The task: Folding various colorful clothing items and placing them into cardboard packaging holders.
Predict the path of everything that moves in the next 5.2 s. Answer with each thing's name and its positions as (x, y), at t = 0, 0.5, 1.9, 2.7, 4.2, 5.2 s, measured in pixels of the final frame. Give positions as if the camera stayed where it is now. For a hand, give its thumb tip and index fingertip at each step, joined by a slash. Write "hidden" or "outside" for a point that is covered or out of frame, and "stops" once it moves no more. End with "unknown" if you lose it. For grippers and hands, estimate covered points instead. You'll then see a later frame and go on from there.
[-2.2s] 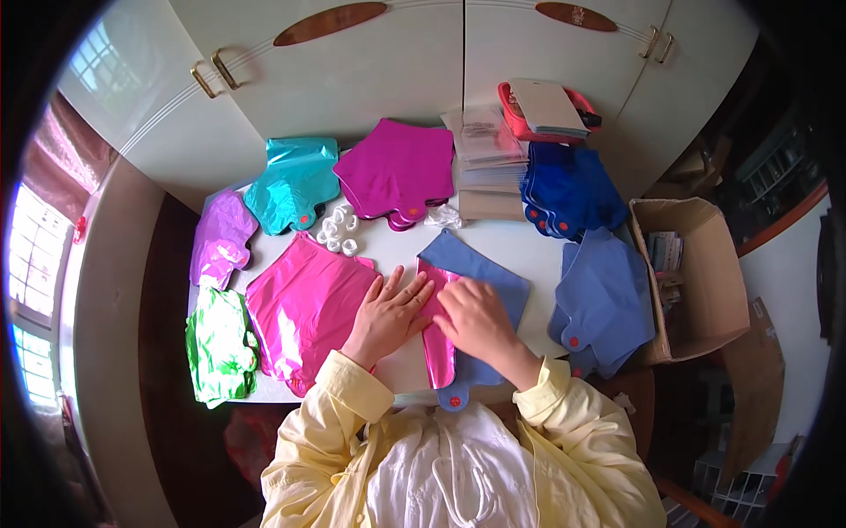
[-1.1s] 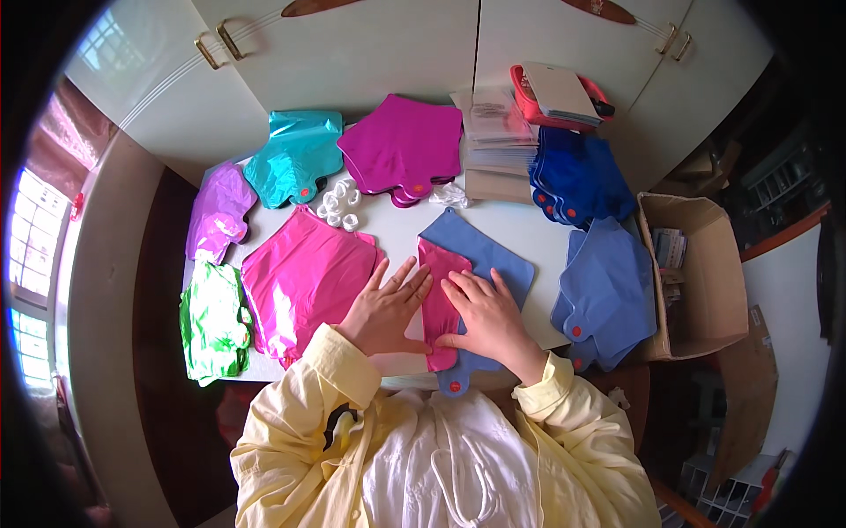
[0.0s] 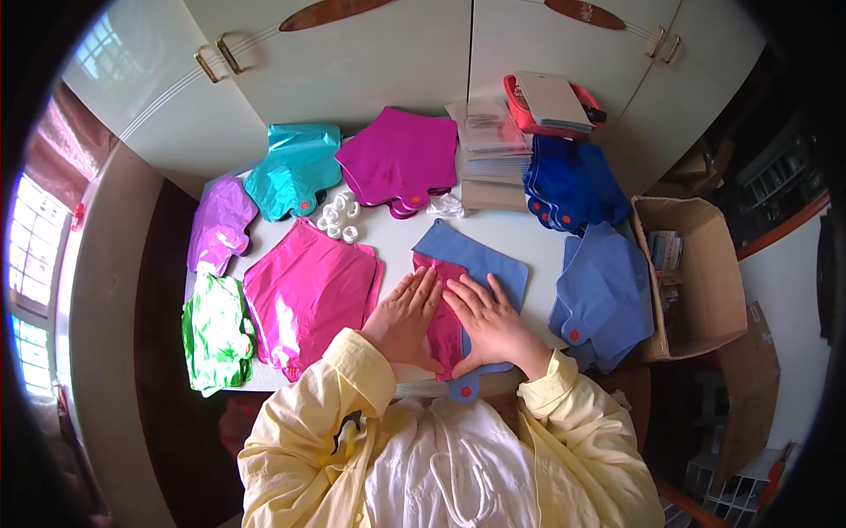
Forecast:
left hand: (443, 366)/(438, 282) (443, 356)/(461, 283) (444, 351)/(452, 279) (438, 285)/(430, 278) (420, 280)/(415, 275) (438, 273)/(451, 251)
right hand: (452, 375)/(451, 290) (479, 271)/(501, 245) (472, 327)/(479, 286) (458, 335)/(454, 304) (452, 340)/(445, 312) (449, 343)/(444, 310)

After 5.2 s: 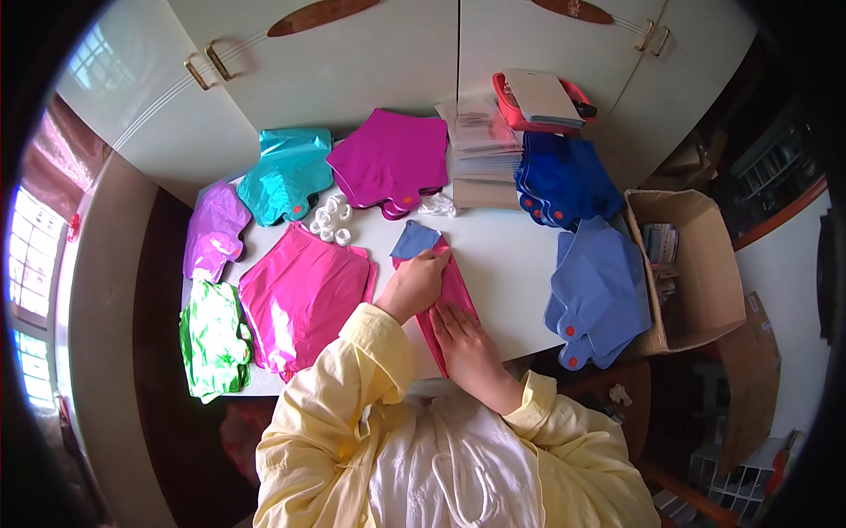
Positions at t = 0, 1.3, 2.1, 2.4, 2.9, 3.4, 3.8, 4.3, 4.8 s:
left hand: (432, 272)/(445, 250) (437, 270)/(446, 235) (435, 268)/(443, 232) (437, 268)/(443, 232) (453, 277)/(443, 232) (414, 270)/(399, 225) (425, 299)/(385, 250) (423, 301)/(405, 296) (420, 290)/(404, 287)
right hand: (445, 342)/(438, 310) (456, 260)/(474, 248) (477, 323)/(502, 296) (485, 344)/(508, 317) (467, 345)/(460, 335) (455, 346)/(450, 325) (453, 346)/(445, 320) (452, 335)/(439, 313) (446, 315)/(437, 303)

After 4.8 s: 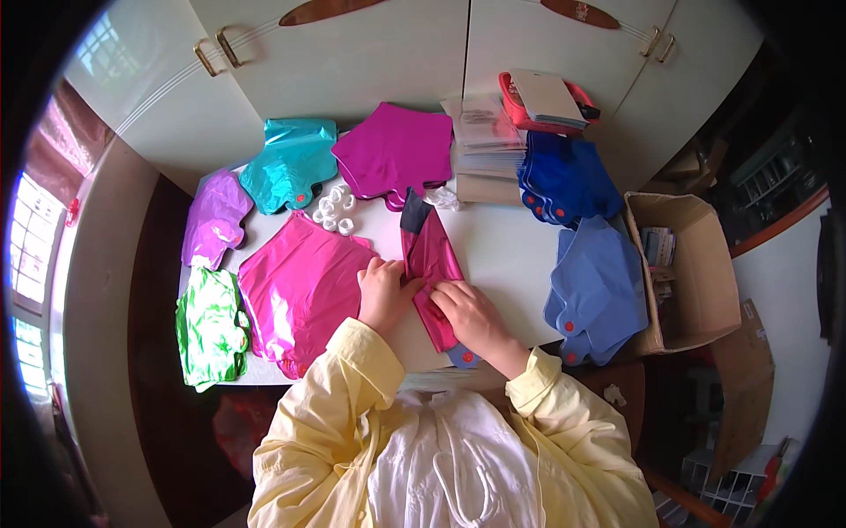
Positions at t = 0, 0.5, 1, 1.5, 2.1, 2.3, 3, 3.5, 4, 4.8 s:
pink and blue foil balloon bundle: (436, 282) (436, 283) (435, 284) (433, 284) (435, 289) (435, 290) (435, 290) (432, 287) (436, 291) (452, 314)
left hand: (420, 282)/(404, 280) (420, 285)/(408, 278) (422, 287)/(406, 282) (422, 289)/(400, 290) (418, 290)/(415, 278) (418, 291)/(415, 279) (419, 292)/(399, 301) (415, 292)/(402, 289) (415, 292)/(404, 291) (411, 306)/(423, 286)
right hand: (446, 308)/(437, 296) (451, 304)/(445, 285) (450, 304)/(443, 286) (446, 309)/(435, 292) (453, 302)/(447, 281) (453, 301)/(450, 281) (456, 299)/(458, 275) (457, 300)/(456, 273) (458, 302)/(458, 274) (452, 323)/(453, 289)

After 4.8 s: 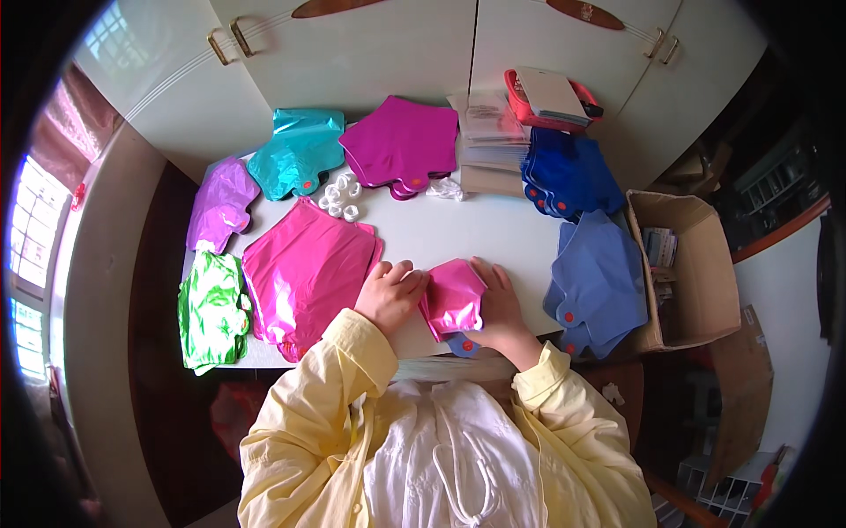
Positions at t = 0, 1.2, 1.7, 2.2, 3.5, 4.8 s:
pink and blue foil balloon bundle: (453, 301) (456, 308) (455, 310) (456, 311) (457, 344) (451, 312)
left hand: (413, 292)/(426, 273) (407, 303)/(427, 278) (405, 306)/(425, 280) (408, 311)/(425, 281) (424, 360)/(432, 348) (417, 323)/(422, 316)
right hand: (453, 311)/(455, 277) (465, 269)/(450, 254) (461, 274)/(443, 267) (470, 297)/(447, 290) (477, 352)/(459, 339) (468, 311)/(474, 331)

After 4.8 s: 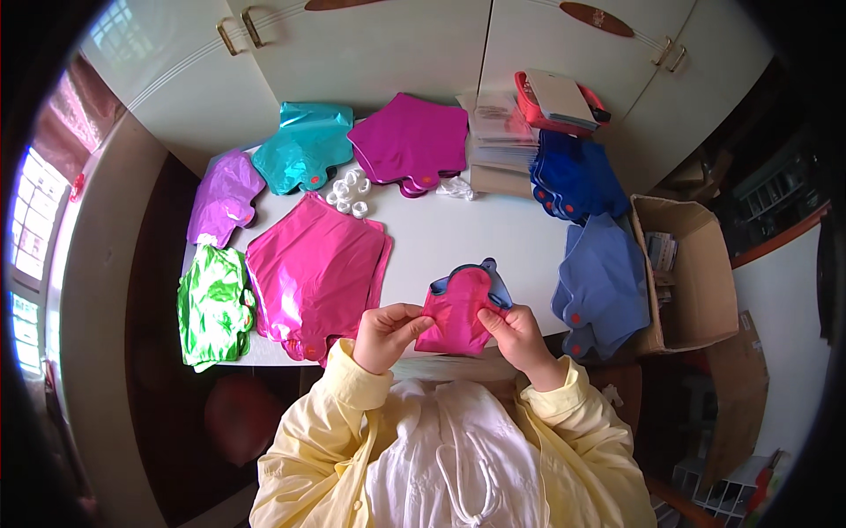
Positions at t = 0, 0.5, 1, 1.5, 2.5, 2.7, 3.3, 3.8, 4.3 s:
left hand: (427, 322)/(431, 315) (422, 314)/(423, 306) (419, 316)/(417, 310) (422, 320)/(417, 315) (413, 316)/(407, 319) (414, 318)/(409, 318) stops
right hand: (478, 310)/(484, 331) (500, 307)/(473, 312) (488, 308)/(476, 301) (481, 298)/(482, 295) (471, 325)/(469, 312) (470, 317)/(474, 301) (477, 286)/(476, 279) (483, 296)/(487, 291) (489, 308)/(495, 302)

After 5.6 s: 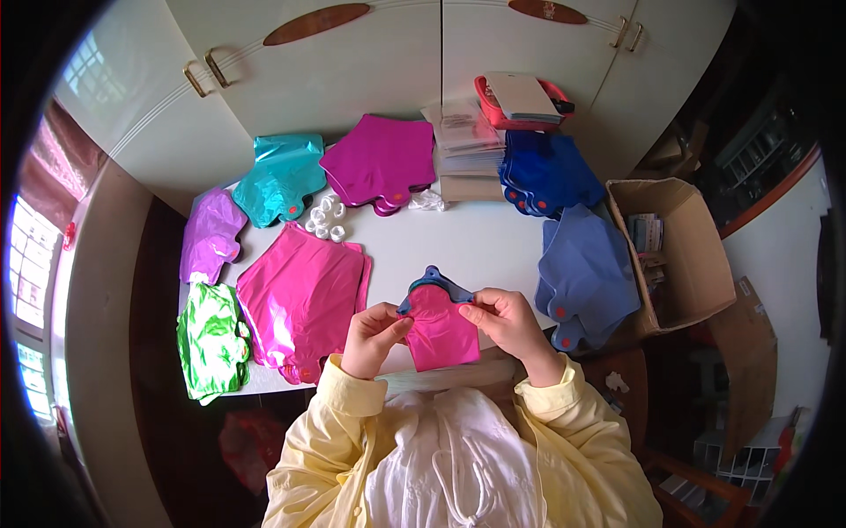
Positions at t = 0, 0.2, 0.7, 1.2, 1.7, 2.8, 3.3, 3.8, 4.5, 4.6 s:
pink and blue foil balloon bundle: (439, 323) (441, 323) (444, 306) (445, 303) (441, 294) stops
left hand: (407, 318)/(408, 320) (408, 313)/(415, 315) (414, 298)/(413, 294) (415, 296)/(419, 295) (422, 313)/(426, 309) (406, 285)/(409, 288) stops
right hand: (462, 308)/(471, 323) (463, 306)/(476, 321) (461, 283)/(460, 289) (462, 281)/(463, 287) (463, 275)/(464, 283) (462, 279)/(464, 288) (460, 276)/(461, 285) (467, 279)/(458, 286) (469, 269)/(464, 271) (469, 266)/(466, 270)

